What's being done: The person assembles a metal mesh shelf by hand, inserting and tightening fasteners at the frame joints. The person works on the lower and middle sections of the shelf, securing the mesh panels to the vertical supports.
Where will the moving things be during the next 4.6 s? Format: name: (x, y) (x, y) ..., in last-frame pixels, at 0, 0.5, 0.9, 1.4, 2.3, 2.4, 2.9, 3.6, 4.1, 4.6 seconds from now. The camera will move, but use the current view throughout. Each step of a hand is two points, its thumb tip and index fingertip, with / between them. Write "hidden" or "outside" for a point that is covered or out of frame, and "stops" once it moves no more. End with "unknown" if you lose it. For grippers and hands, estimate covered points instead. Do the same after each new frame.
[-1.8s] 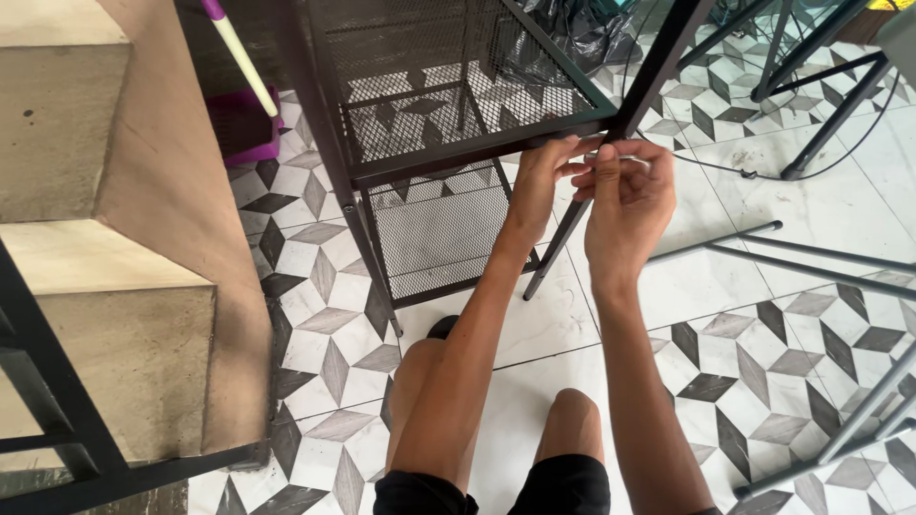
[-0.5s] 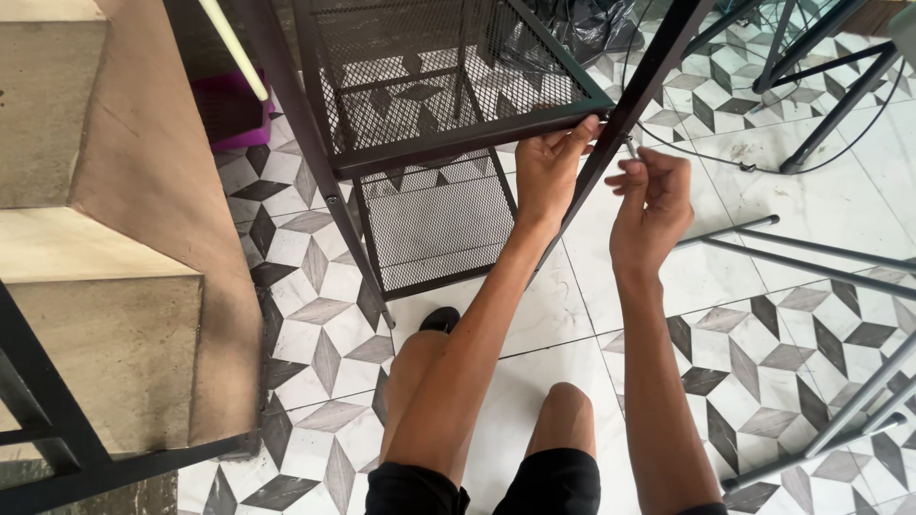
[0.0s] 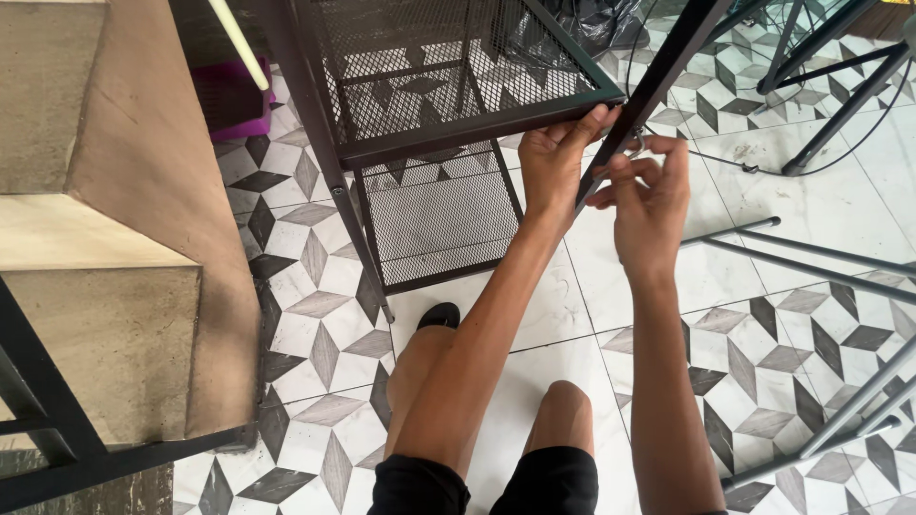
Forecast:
silver hex key: (630, 154) (620, 158) (612, 158) (608, 164) (605, 147) (604, 145) (659, 120) (632, 129) stops
small dark bolt: (635, 142) (626, 136) (620, 127) (618, 127) (615, 128) (612, 126) (622, 126) (621, 119) hidden hidden
left hand: (600, 112)/(604, 105) (591, 109)/(600, 105) (584, 109)/(600, 112) (585, 126)/(589, 111) (586, 139)/(592, 118) (589, 130)/(600, 129) (566, 104)/(591, 120) (563, 103)/(586, 114) (561, 105)/(575, 121) (587, 105)/(612, 125)
right hand: (620, 155)/(636, 150) (628, 139)/(637, 146) (622, 129)/(633, 145) (621, 124)/(627, 151) (624, 140)/(630, 129) (607, 144)/(625, 132) (663, 92)/(649, 118) (607, 115)/(626, 120) (608, 115)/(611, 115) (615, 117)/(610, 111)

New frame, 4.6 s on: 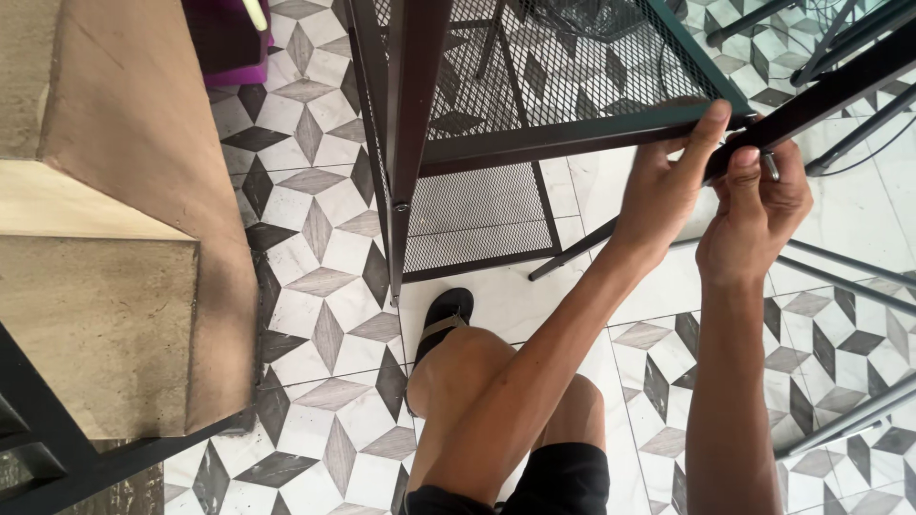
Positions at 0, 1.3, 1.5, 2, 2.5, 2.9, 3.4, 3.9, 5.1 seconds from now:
silver hex key: (770, 166) (765, 161) (760, 160) hidden hidden hidden (742, 183) (742, 181) (772, 183)
left hand: (716, 126)/(732, 152) (679, 108)/(755, 127) (697, 114)/(750, 135) (696, 119)/(759, 139) (695, 105)/(753, 122) (702, 117)/(755, 132) (699, 116)/(751, 127) stops
right hand: (749, 147)/(738, 136) (736, 146)/(751, 148) (743, 147)/(746, 151) (766, 160)/(728, 151) (770, 166)/(744, 175) (753, 157)/(744, 176) (767, 147)/(766, 163) (777, 183)/(771, 185) (770, 201)/(790, 213)

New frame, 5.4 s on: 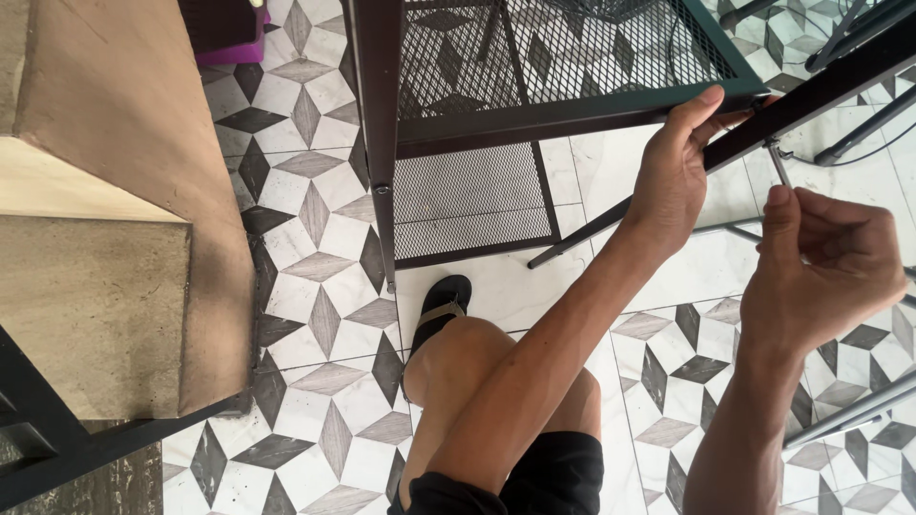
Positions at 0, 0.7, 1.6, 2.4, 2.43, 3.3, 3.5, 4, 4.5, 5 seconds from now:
black metal mesh shelf rack: (535, 120) (535, 120) (554, 121) (553, 124) (554, 124) (545, 123) stops
silver hex key: (781, 172) (772, 172) (785, 195) (794, 191) (794, 191) (792, 189) (788, 197) (784, 196) (785, 194) (777, 179)
small dark bolt: (770, 143) (768, 142) (777, 150) (782, 154) (783, 153) (783, 157) (779, 157) (776, 154) (778, 151) (773, 145)
left hand: (710, 105)/(754, 122) (706, 101)/(759, 119) (716, 106)/(756, 123) (718, 110)/(756, 126) (718, 109)/(758, 127) (732, 95)/(776, 101) (731, 96)/(778, 82) (731, 94)/(781, 91) (733, 96)/(787, 102) (730, 95)/(777, 110)
right hand: (780, 198)/(795, 209) (798, 165)/(781, 186) (794, 163)/(767, 177) (780, 169)/(799, 177) (784, 170)/(796, 178) (783, 173)/(791, 169) (784, 172)/(796, 172) (777, 165)/(780, 169) (784, 158)/(779, 160) (783, 150)/(754, 167)

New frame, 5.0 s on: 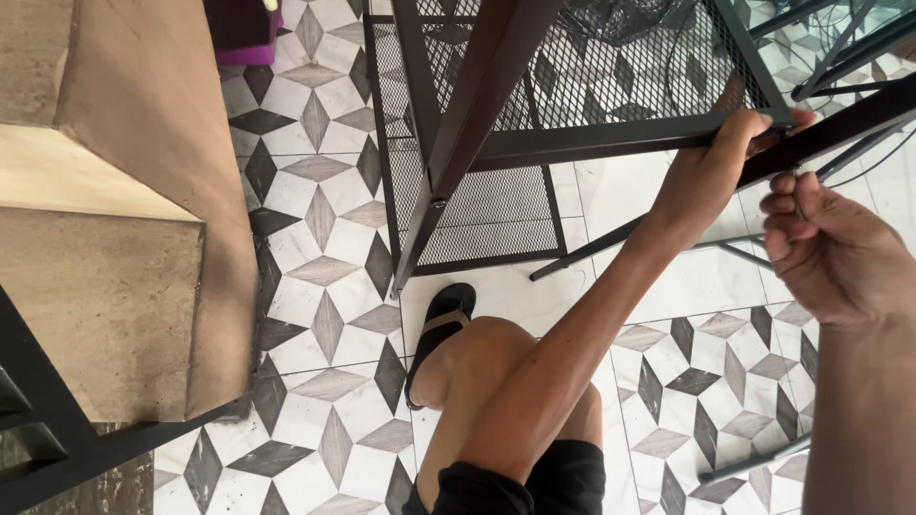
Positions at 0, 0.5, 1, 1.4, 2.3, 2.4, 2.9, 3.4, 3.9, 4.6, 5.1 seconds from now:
left hand: (755, 119)/(798, 135) (759, 120)/(802, 135) (757, 126)/(800, 143) (747, 124)/(790, 137) (750, 126)/(782, 139) (750, 124)/(780, 139) (746, 127)/(786, 140) (741, 125)/(777, 143) (748, 129)/(788, 144) (743, 125)/(770, 150) (750, 121)/(761, 151)
right hand: (806, 174)/(777, 189) (781, 184)/(798, 190) (817, 176)/(788, 194) (788, 192)/(812, 194) (794, 189)/(782, 217) (796, 185)/(777, 216) (812, 194)/(805, 240) (885, 211)/(812, 229) (795, 203)/(818, 210) (793, 185)/(792, 192) (771, 174)/(756, 165)

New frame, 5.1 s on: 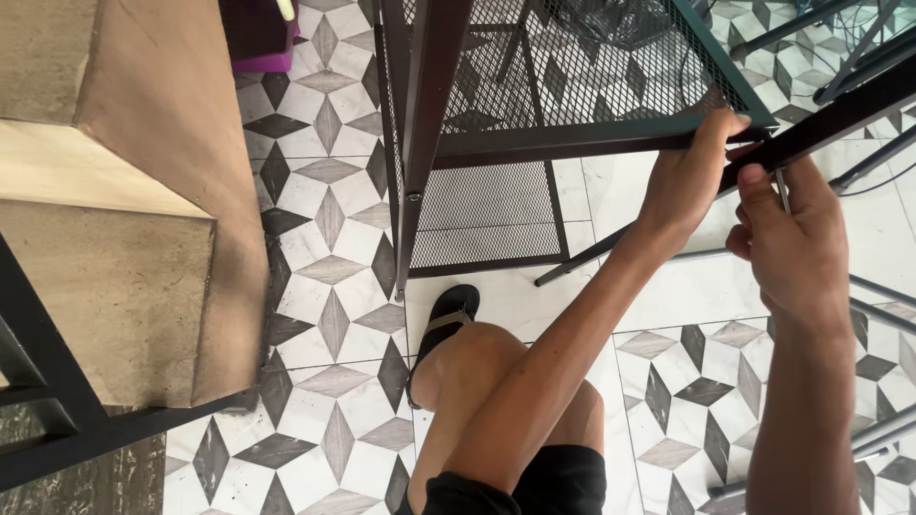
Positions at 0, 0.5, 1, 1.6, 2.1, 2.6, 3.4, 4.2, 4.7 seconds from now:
silver hex key: (783, 193) (777, 196) (767, 195) (766, 190) (767, 203) (753, 216) hidden hidden hidden
small dark bolt: (777, 167) (772, 169) (762, 168) (763, 166) (758, 170) (754, 173) hidden hidden hidden
left hand: (733, 116)/(747, 146) (694, 109)/(708, 128) (699, 109)/(719, 139) (704, 114)/(716, 143) (698, 113)/(713, 143) (696, 116)/(711, 146) (696, 122)/(698, 151) (700, 128)/(717, 146) (701, 137)/(726, 149)
right hand: (749, 164)/(736, 157) (744, 166)/(742, 167) (736, 166)/(769, 187) (720, 152)/(765, 151) (756, 168)/(754, 191) (787, 192)/(756, 202) (886, 139)/(800, 112) (877, 140)/(800, 129) (872, 142)/(813, 125)

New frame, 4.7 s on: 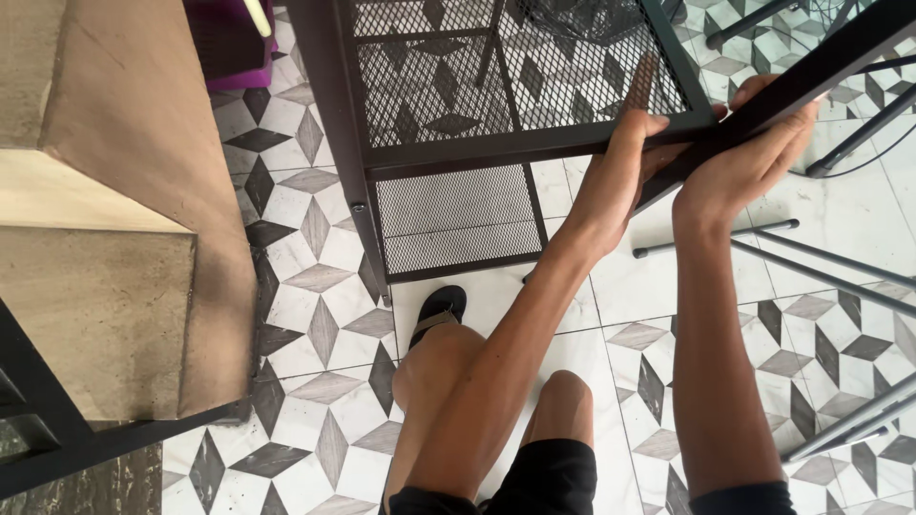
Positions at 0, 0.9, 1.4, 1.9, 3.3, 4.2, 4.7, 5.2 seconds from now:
silver hex key: hidden (742, 197) (719, 202) (720, 200) (716, 198) (722, 198) (731, 218) (723, 212)
left hand: (653, 121)/(682, 130) (659, 137)/(715, 135) (657, 134)/(710, 132) (657, 135)/(710, 132) (658, 138)/(704, 134) (660, 135)/(708, 134) (662, 141)/(700, 136) (656, 140)/(711, 138)
right hand: (818, 114)/(762, 101) (778, 192)/(740, 207) (720, 200)/(734, 220) (720, 194)/(731, 210) (712, 198)/(732, 201) (710, 194)/(727, 193) (735, 189)/(724, 194) (734, 186)/(715, 198)

